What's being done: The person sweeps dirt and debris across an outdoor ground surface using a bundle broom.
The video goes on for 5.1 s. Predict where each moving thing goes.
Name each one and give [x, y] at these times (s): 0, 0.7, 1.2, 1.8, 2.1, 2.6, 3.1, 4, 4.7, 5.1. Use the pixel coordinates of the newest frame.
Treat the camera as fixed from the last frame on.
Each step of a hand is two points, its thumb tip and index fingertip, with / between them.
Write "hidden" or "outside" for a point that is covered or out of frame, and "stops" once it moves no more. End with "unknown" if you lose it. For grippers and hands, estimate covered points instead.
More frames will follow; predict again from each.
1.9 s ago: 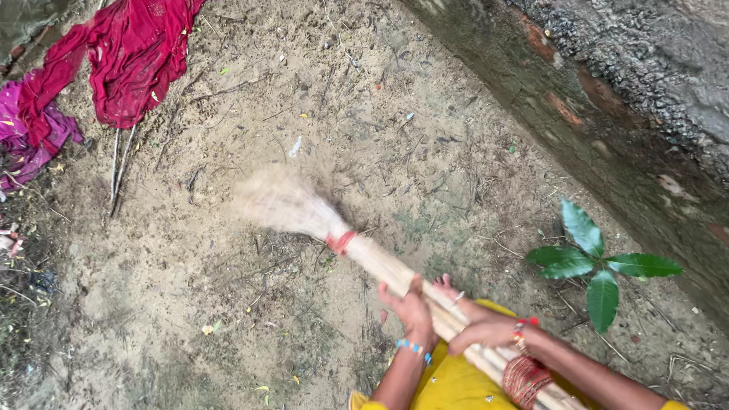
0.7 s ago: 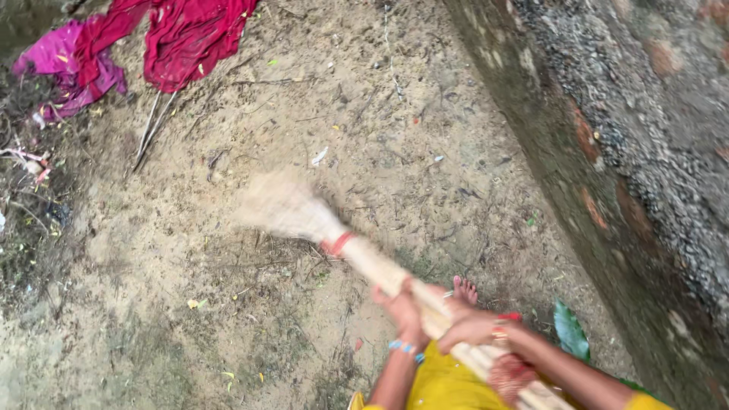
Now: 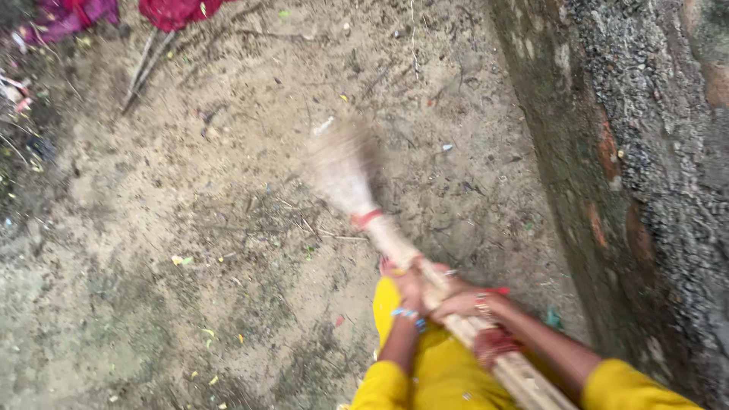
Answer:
bundle broom with red ties: [416, 268] [507, 139] [355, 196] [446, 72] [370, 127] [390, 46] [401, 50] outside [246, 13] outside
left hand: [424, 251]/[401, 251] [527, 139]/[492, 132] [365, 194]/[346, 202] [457, 65]/[431, 68] [376, 118]/[358, 128] [404, 42]/[364, 59] [397, 41]/[407, 37] outside [245, 14]/[232, 40] outside/[257, 23]
right hand: [436, 315]/[427, 268] [520, 205]/[533, 158] [370, 227]/[368, 187] [456, 122]/[466, 84] [383, 143]/[373, 122] [420, 61]/[411, 38] [405, 61]/[402, 62] outside [246, 7]/outside outside

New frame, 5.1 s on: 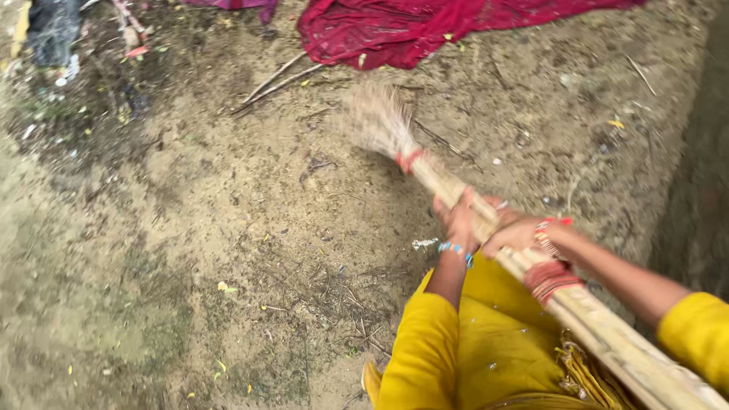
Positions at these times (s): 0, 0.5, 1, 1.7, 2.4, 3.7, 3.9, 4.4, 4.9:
bundle broom with red ties: [484, 222] [439, 220] [488, 169] [419, 231] [437, 262] [387, 216] [348, 206] [438, 294] [336, 227]
left hand: [467, 195]/[439, 197] [425, 206]/[398, 224] [468, 154]/[451, 163] [394, 228]/[387, 253] [426, 262]/[440, 292] [374, 217]/[374, 226] [333, 198]/[330, 212] [418, 278]/[417, 278] [334, 221]/[336, 240]
right hand: [489, 251]/[477, 207] [477, 252]/[435, 201] [518, 185]/[484, 153] [460, 233]/[409, 225] [460, 244]/[432, 263] [403, 188]/[409, 183] [370, 182]/[348, 192] [449, 281]/[453, 268] [350, 223]/[353, 221]

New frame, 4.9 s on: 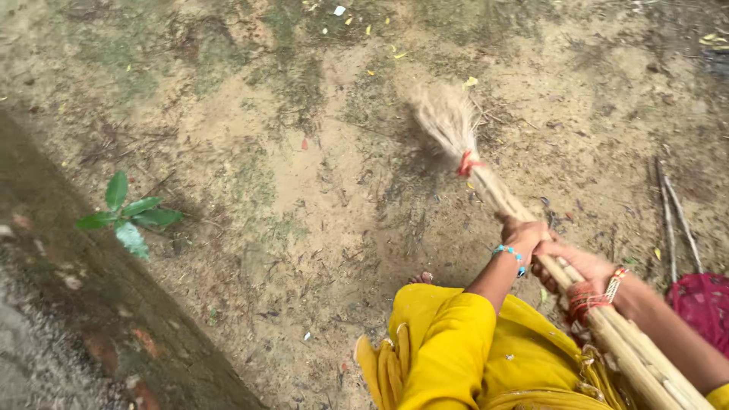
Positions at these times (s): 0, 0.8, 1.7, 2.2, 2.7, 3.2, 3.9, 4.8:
bundle broom with red ties: [530, 230] [400, 254] [339, 224] [390, 163] [358, 131] [268, 167] [348, 104] [262, 131]
left hand: [531, 228]/[504, 220] [413, 249]/[380, 254] [349, 210]/[357, 214] [405, 164]/[396, 168] [377, 129]/[360, 136] [291, 161]/[288, 168] [361, 111]/[343, 98] [285, 137]/[273, 140]
right hand: [540, 250]/[538, 253] [417, 277]/[419, 278] [350, 235]/[361, 237] [410, 175]/[422, 180] [372, 154]/[375, 157] [275, 176]/[283, 177] [358, 133]/[359, 138] [274, 149]/[274, 152]

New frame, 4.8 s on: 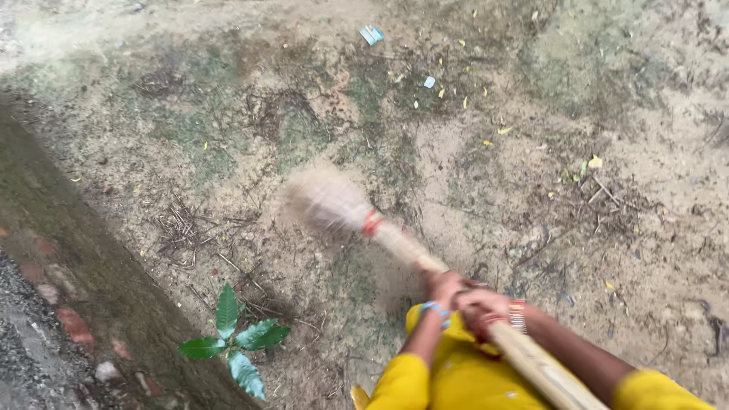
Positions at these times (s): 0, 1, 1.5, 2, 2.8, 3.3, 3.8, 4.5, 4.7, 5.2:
bundle broom with red ties: [433, 271] [392, 208] [476, 160] [445, 127] [439, 133] [354, 113] [398, 117] [331, 73] [312, 90] [426, 47]
small pale blue paper square: [429, 82] [429, 82] [429, 82] outside [434, 8] stops
left hand: [460, 278]/[435, 273] [411, 209]/[376, 203] [487, 177]/[468, 161] [462, 135]/[448, 119] [450, 149]/[447, 135] [367, 130]/[363, 119] [414, 133]/[414, 122] [344, 77]/[340, 68] [328, 87]/[322, 79] [434, 72]/[437, 63]
right hand: [463, 305]/[465, 310] [410, 227]/[424, 228] [500, 187]/[501, 195] [462, 159]/[465, 164] [436, 157]/[436, 163] [351, 131]/[361, 134] [394, 141]/[399, 147] [332, 84]/[346, 86] [319, 102]/[324, 106] [420, 67]/[418, 73]

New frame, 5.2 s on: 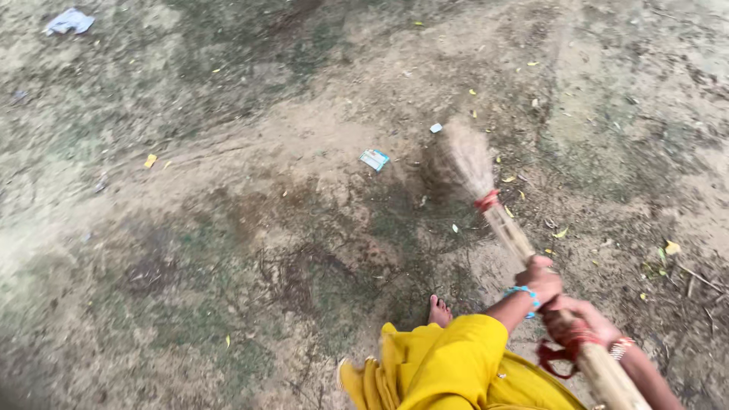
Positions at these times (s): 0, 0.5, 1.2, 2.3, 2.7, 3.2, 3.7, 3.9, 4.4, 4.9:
bundle broom with red ties: [530, 260] [454, 244] [449, 227] [400, 239] [461, 231] [330, 221] [443, 201] [449, 184] [331, 152] [434, 129]
small pale blue paper square: [435, 128] [472, 84] [525, 54] stops
left hand: [547, 284]/[538, 265] [466, 248]/[460, 235] [468, 243]/[467, 236] [417, 247]/[415, 242] [476, 245]/[475, 243] [350, 221]/[351, 219] [460, 219]/[459, 220] [464, 200]/[467, 202] [351, 156]/[335, 152] [449, 150]/[444, 138]
right hand: [551, 306]/[552, 315] [468, 276]/[486, 283] [455, 266]/[460, 278] [414, 285]/[417, 299] [457, 275]/[459, 277] [336, 243]/[344, 244] [439, 241]/[437, 250] [441, 224]/[440, 226] [336, 162]/[345, 163] [426, 160]/[424, 163]

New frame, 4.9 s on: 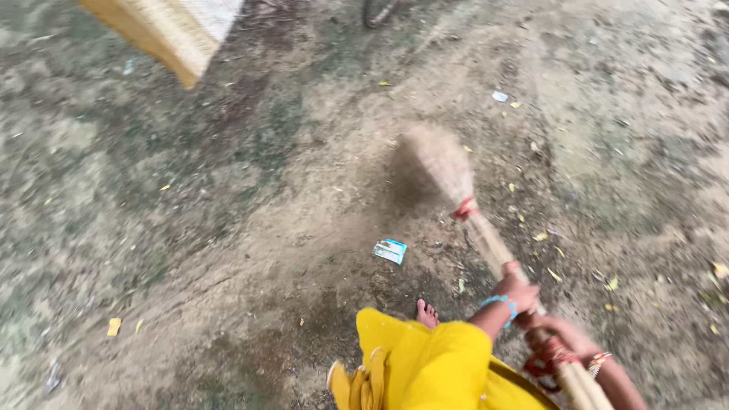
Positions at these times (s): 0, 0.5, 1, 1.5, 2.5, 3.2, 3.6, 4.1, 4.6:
bundle broom with red ties: [507, 268] [446, 232] [386, 224] [463, 197] [469, 179] [372, 144] [463, 115] [396, 82] [417, 77]
left hand: [533, 290]/[511, 266] [466, 247]/[453, 236] [407, 235]/[402, 229] [475, 213]/[473, 202] [480, 200]/[479, 190] [387, 152]/[385, 160] [472, 134]/[470, 125] [407, 99]/[401, 89] [429, 101]/[428, 102]
right hand: [530, 330]/[525, 331] [462, 275]/[470, 283] [400, 258]/[410, 266] [450, 233]/[455, 239] [465, 214]/[459, 224] [378, 158]/[386, 163] [465, 142]/[454, 151] [402, 100]/[401, 109] [414, 78]/[413, 86]

